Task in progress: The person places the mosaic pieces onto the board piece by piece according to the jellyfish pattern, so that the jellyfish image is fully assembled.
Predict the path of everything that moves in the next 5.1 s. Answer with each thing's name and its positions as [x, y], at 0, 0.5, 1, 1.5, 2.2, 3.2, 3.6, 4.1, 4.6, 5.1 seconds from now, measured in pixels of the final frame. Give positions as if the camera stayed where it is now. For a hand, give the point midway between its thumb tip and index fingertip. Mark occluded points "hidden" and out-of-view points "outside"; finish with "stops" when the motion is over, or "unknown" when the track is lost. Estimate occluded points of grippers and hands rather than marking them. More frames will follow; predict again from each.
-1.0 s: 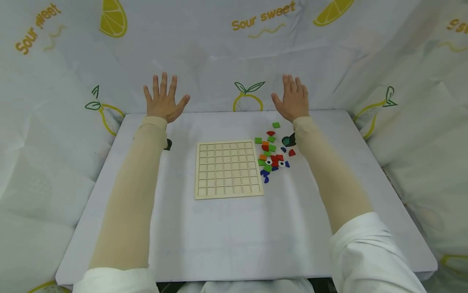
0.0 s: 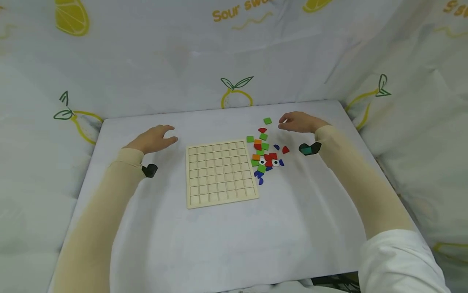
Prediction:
wooden grid board: [221, 173] [221, 173] [221, 173] [225, 164] stops
red quarter-circle tile: [257, 147] [257, 147] [257, 147] [258, 145] [256, 142] [237, 145] stops

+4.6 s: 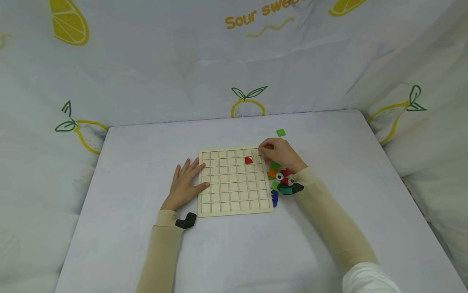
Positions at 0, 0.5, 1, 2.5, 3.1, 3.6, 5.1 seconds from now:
green square tile: [277, 150] [277, 150] [276, 150] [270, 143] [253, 140] [241, 150] [240, 161]
right hand: [265, 150] [287, 145] [285, 152] [278, 140] [260, 138] [247, 148] [244, 157]

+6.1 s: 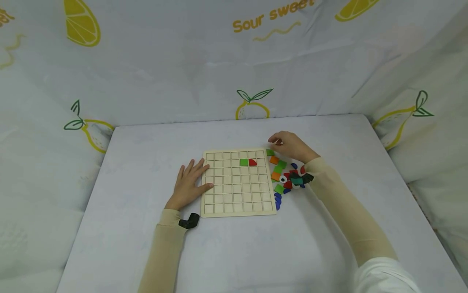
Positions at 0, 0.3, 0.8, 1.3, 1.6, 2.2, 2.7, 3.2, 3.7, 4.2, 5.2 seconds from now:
green square tile: [270, 152] [270, 151] [270, 152] [270, 147] [259, 146] [242, 146] [234, 153] [232, 160] [234, 162] stops
right hand: [275, 145] [274, 149] [273, 153] [271, 148] [262, 147] [245, 148] [235, 155] [233, 161] [236, 164] [237, 164] [258, 143]

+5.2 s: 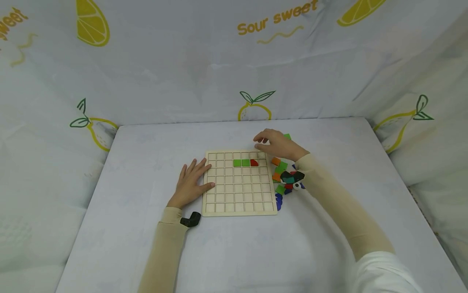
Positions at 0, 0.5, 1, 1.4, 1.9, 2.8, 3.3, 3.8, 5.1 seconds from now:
green square tile: [287, 136] [287, 136] [287, 136] [286, 137] [287, 137] [282, 136] [269, 133] [251, 136] [229, 160]
right hand: [260, 144] [284, 127] [289, 132] [292, 137] [293, 139] [287, 137] [273, 135] [255, 138] [231, 161]

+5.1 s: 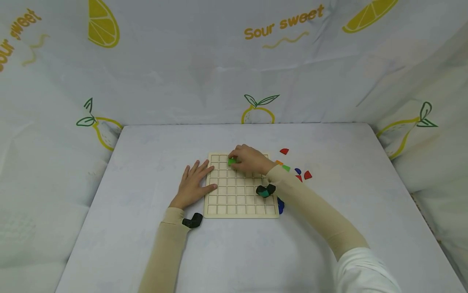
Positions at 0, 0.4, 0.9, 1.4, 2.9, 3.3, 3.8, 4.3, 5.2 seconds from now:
red quarter-circle tile: [284, 151] [284, 151] [284, 151] [284, 151] [284, 151] [284, 150] [284, 150] [278, 146] [238, 147]
right hand: [234, 163] [234, 165] [234, 166] [238, 160] [285, 146] [287, 150] [287, 152] [279, 149] [240, 149]

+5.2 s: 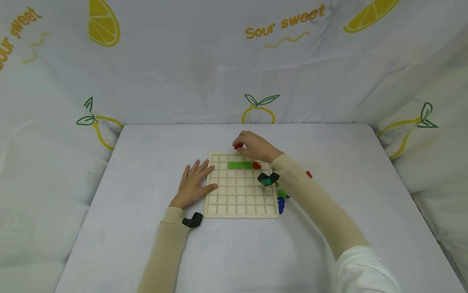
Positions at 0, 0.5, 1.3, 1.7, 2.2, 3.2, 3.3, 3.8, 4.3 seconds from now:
red quarter-circle tile: [238, 146] [226, 157] [222, 164] stops
right hand: [241, 149] [227, 160] [224, 167] [225, 168] [230, 154] [273, 149] [276, 149] [282, 157] [282, 161]

